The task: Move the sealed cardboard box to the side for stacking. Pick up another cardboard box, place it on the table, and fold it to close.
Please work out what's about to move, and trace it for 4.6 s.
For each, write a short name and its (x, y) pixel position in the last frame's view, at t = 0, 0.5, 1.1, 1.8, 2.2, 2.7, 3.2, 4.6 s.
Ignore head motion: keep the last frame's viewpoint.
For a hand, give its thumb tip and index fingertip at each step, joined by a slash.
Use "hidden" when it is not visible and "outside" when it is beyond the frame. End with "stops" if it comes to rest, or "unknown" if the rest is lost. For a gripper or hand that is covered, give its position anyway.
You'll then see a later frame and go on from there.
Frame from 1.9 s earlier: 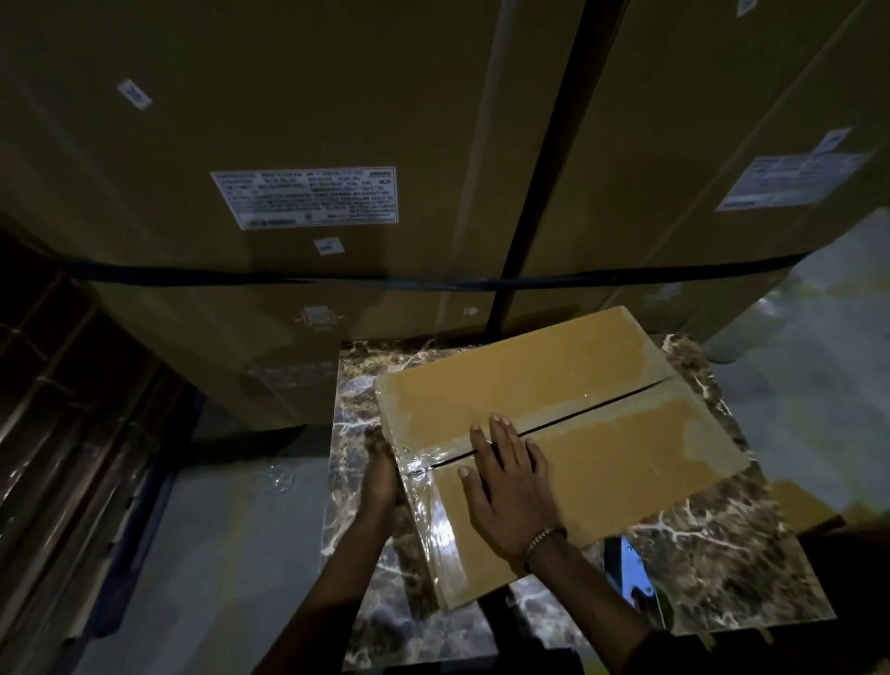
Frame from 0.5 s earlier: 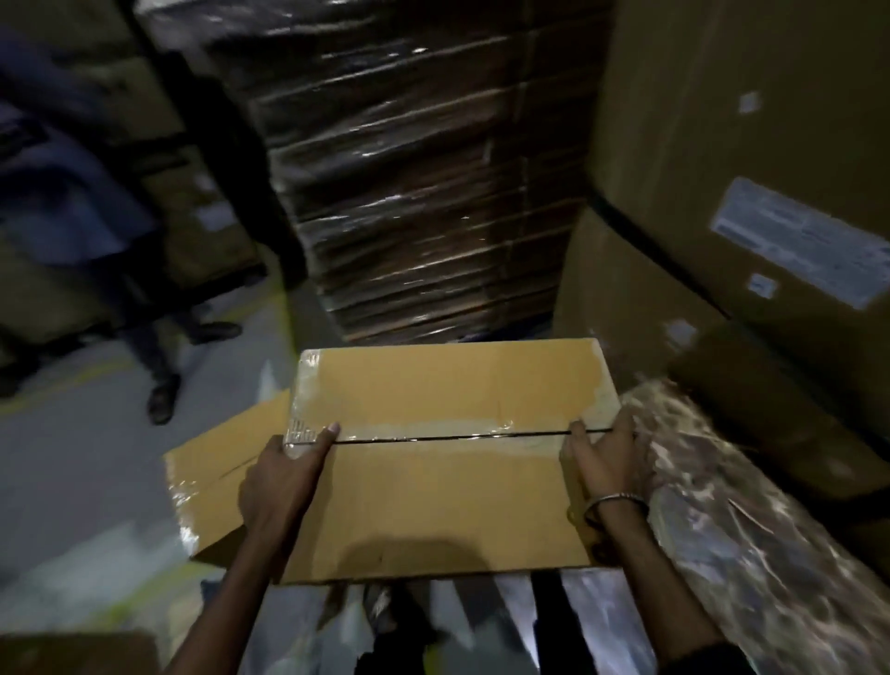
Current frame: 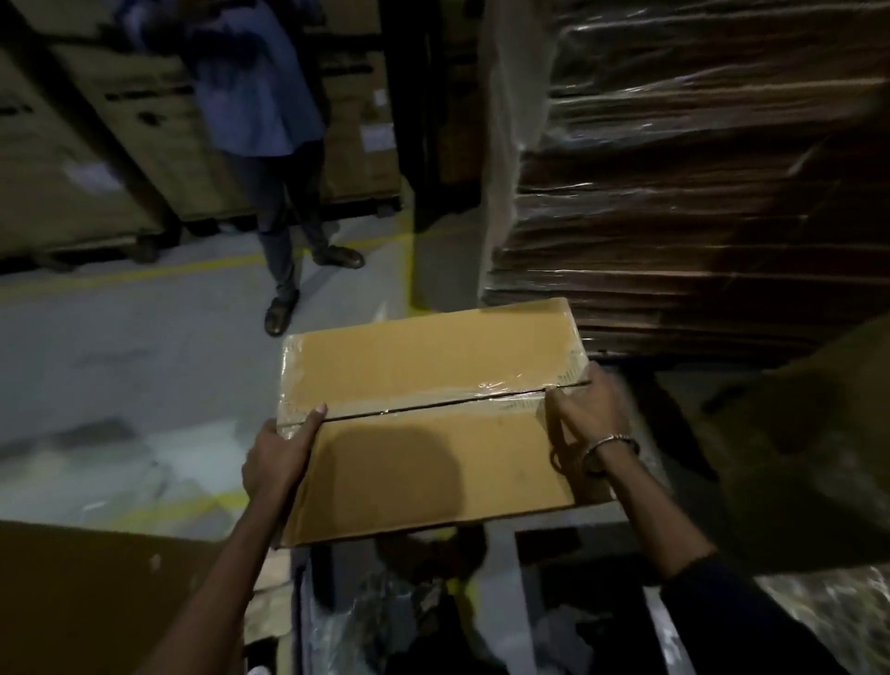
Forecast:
brown cardboard box: (438, 418) (380, 406) (370, 415) (375, 409) stops
left hand: (319, 401)/(292, 426) (287, 390)/(268, 409) (288, 402)/(261, 412) (513, 505)/(508, 474) outside outside unknown
right hand: (544, 390)/(568, 377) (437, 369)/(456, 356) (422, 381)/(430, 370) (540, 503)/(550, 491) outside outside unknown

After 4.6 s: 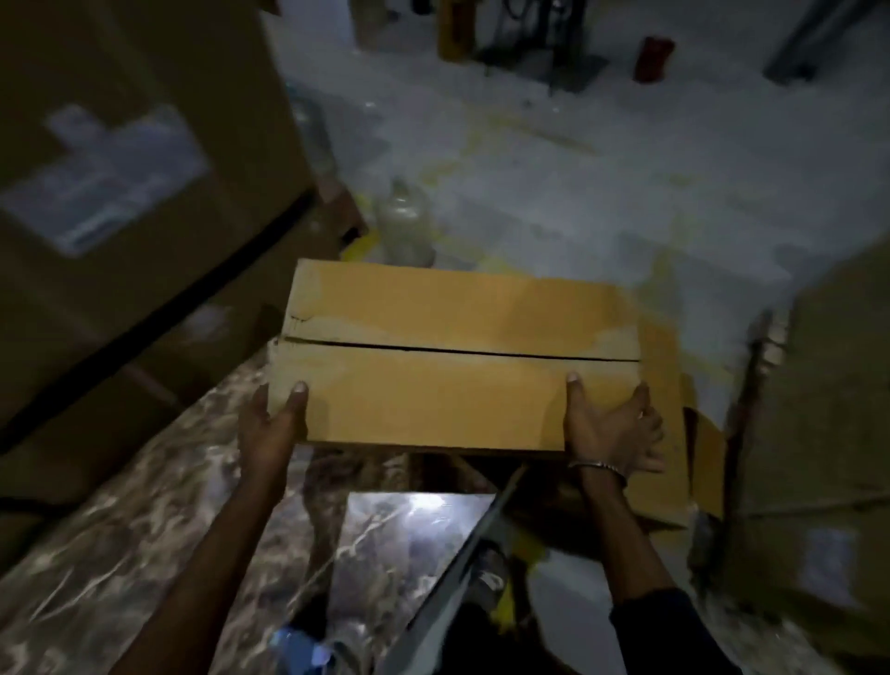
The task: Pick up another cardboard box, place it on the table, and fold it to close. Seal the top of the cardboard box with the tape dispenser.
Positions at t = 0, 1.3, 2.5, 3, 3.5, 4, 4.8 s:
brown cardboard box: (459, 359) outside (39, 664) (18, 668) stops
blue tape dispenser: (309, 651) (309, 651) (303, 669) outside outside outside outside
left hand: (310, 380)/(302, 377) outside outside outside outside outside outside
right hand: (579, 377)/(646, 391) (194, 596)/(224, 523) outside outside outside outside outside

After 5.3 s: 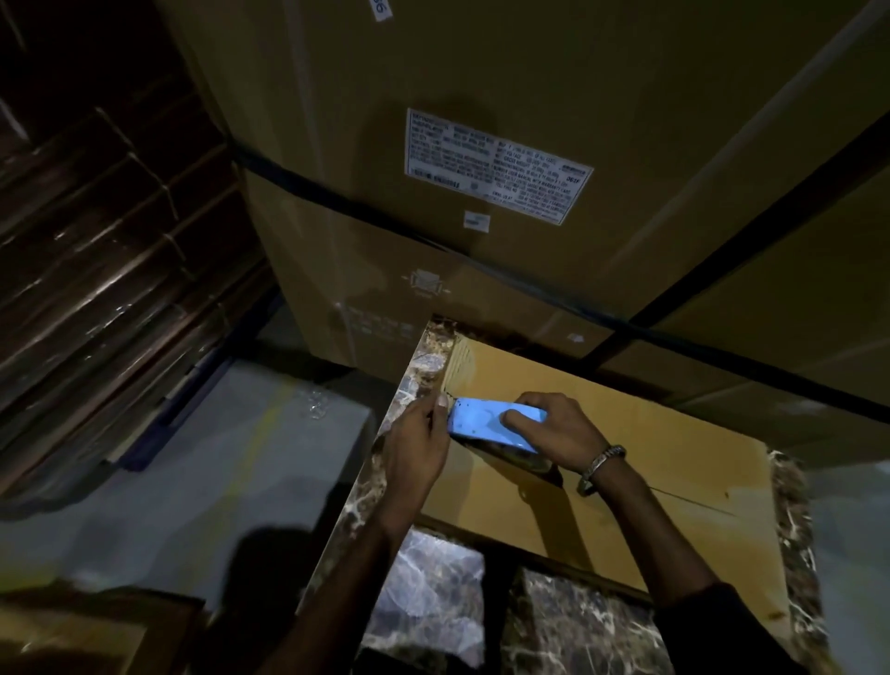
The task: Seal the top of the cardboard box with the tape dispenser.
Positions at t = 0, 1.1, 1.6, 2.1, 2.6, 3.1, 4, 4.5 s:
brown cardboard box: (605, 480) (623, 485) (616, 484) (600, 475) (601, 485) stops
blue tape dispenser: (496, 425) (544, 456) (621, 480) (609, 478) (679, 501) (693, 507) (789, 537) (855, 566)
left hand: (439, 395)/(445, 397) (467, 417)/(432, 405) (454, 411)/(441, 423) (526, 471)/(516, 428) (534, 465)/(518, 423) (483, 423)/(437, 406) stops
right hand: (506, 412)/(515, 429) (531, 436)/(541, 437) (605, 458)/(634, 477) (593, 459)/(604, 454) (660, 480)/(680, 494) (665, 483)/(700, 505) (766, 517)/(791, 533) (831, 544)/(856, 564)

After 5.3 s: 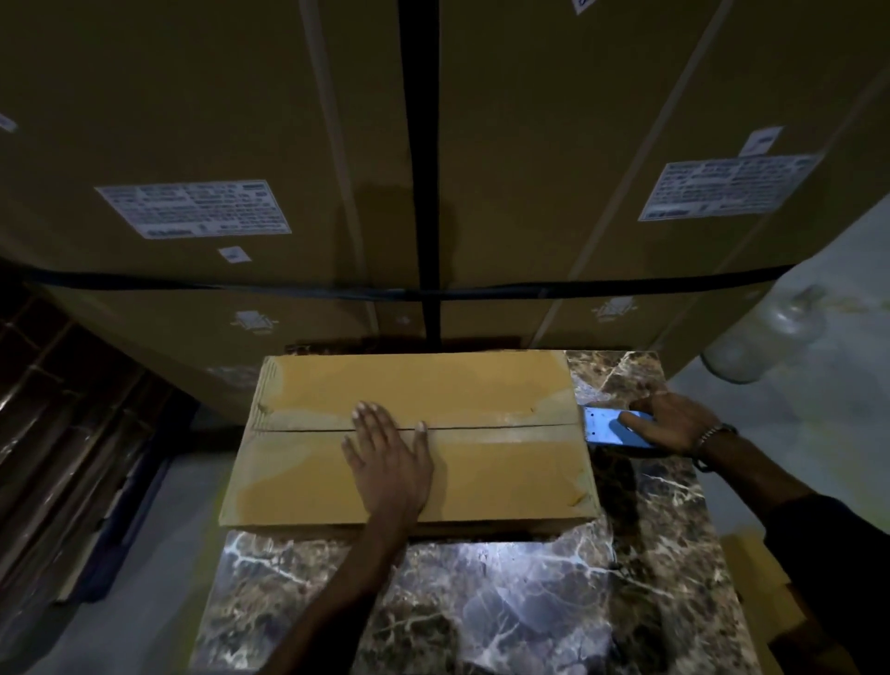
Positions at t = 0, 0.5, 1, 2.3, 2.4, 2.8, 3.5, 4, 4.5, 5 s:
brown cardboard box: (414, 438) (409, 440) (430, 441) (438, 440) (437, 440) (436, 440) (429, 442) (429, 442) (429, 440) (414, 441)
blue tape dispenser: (619, 427) (621, 431) (609, 435) (627, 467) (628, 470) (627, 455) (633, 476) stops
left hand: (419, 429)/(372, 415) (590, 469)/(514, 425) (597, 466)/(565, 415) (597, 468)/(564, 415) (597, 469)/(564, 415) (596, 471)/(561, 418) (550, 469)/(528, 424) (546, 467)/(522, 427) (542, 462)/(520, 422) (458, 473)/(438, 427)
right hand: (616, 412)/(638, 420) (615, 418)/(628, 422) (609, 423)/(603, 424) (614, 444)/(654, 441) (618, 446)/(658, 448) (636, 471)/(648, 474) (562, 439)/(582, 401) (560, 438)/(588, 403) (567, 436)/(574, 404) (497, 447)/(520, 410)

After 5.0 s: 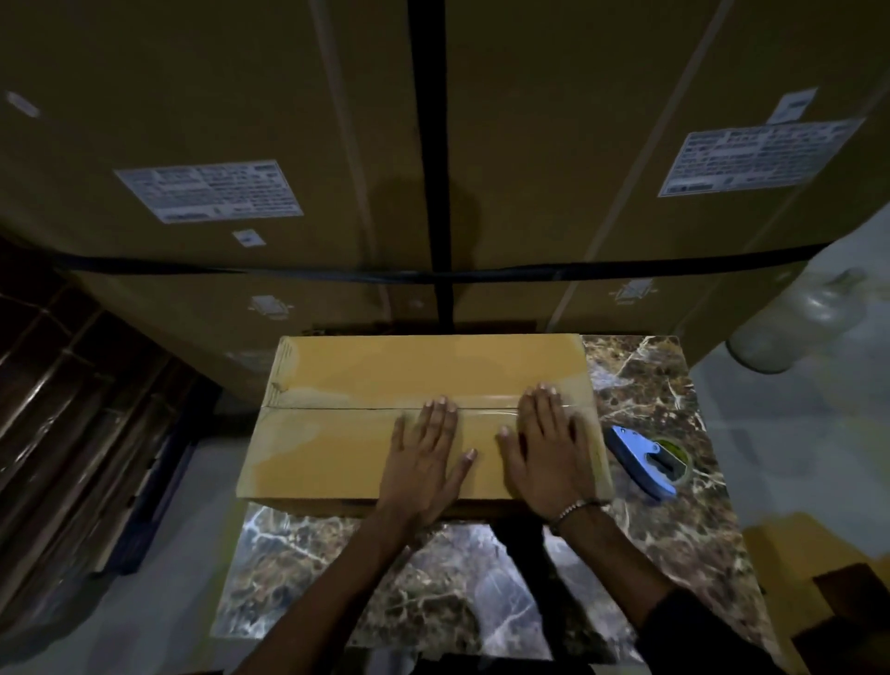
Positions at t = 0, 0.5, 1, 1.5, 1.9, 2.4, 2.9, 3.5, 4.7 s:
brown cardboard box: (424, 420) (421, 419) (420, 421) (409, 422) (417, 414) (420, 416) (408, 471) (413, 465) (413, 465)
blue tape dispenser: (645, 462) (645, 462) (645, 462) (633, 451) (634, 461) (637, 459) (669, 448) (620, 440) (564, 391)
left hand: (469, 453)/(449, 408) (323, 426)/(308, 395) (283, 410)/(267, 422) (483, 430)/(469, 393) (586, 392)/(561, 343) (583, 380)/(527, 323) (576, 384)/(535, 357) (576, 396)/(587, 400) (522, 337)/(513, 336)
right hand: (508, 428)/(533, 391) (482, 439)/(505, 403) (488, 432)/(517, 397) (635, 432)/(632, 454) (651, 464)/(656, 458) (642, 477)/(655, 480) (695, 437)/(680, 450) (630, 427)/(640, 440) (576, 358)/(596, 390)

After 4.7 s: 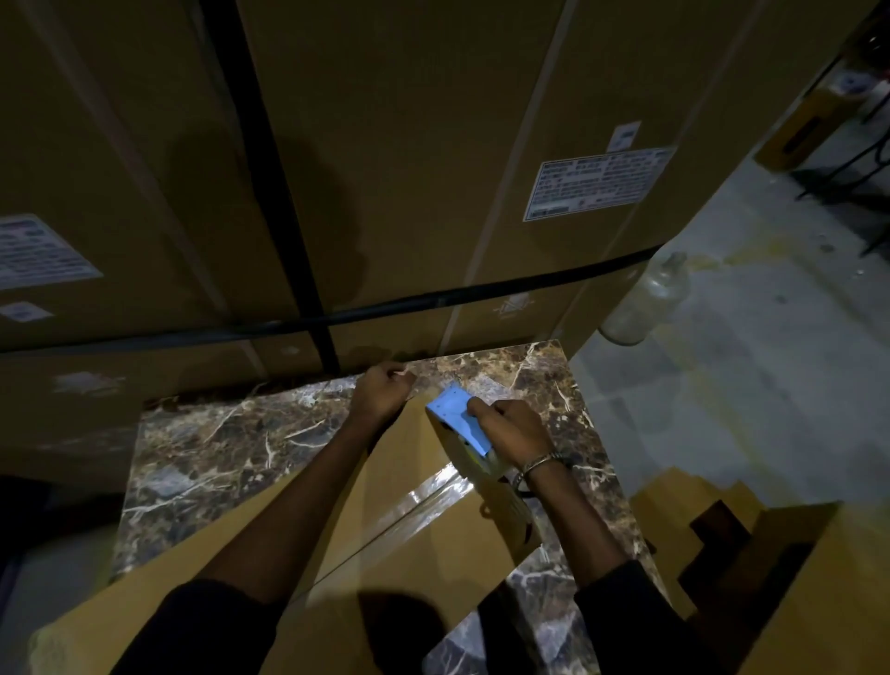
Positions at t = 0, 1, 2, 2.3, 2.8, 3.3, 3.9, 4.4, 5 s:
brown cardboard box: (320, 571) (328, 558) (308, 579) (307, 577) (310, 586) (311, 585) (318, 586) (325, 583) (333, 576)
blue tape dispenser: (464, 423) (497, 463) (551, 519) (575, 548) (593, 581) (597, 593) (604, 603) (594, 603) (584, 611)
left hand: (413, 376)/(404, 373) (431, 383)/(423, 389) (501, 459)/(487, 410) (505, 464)/(488, 422) (534, 508)/(523, 458) stops
right hand: (469, 400)/(493, 432) (496, 433)/(526, 477) (547, 497)/(595, 543) (567, 519)/(619, 570) (588, 564)/(638, 616) (597, 572)/(642, 626) (609, 584)/(647, 643) (595, 586)/(632, 645) (584, 570)/(623, 622)

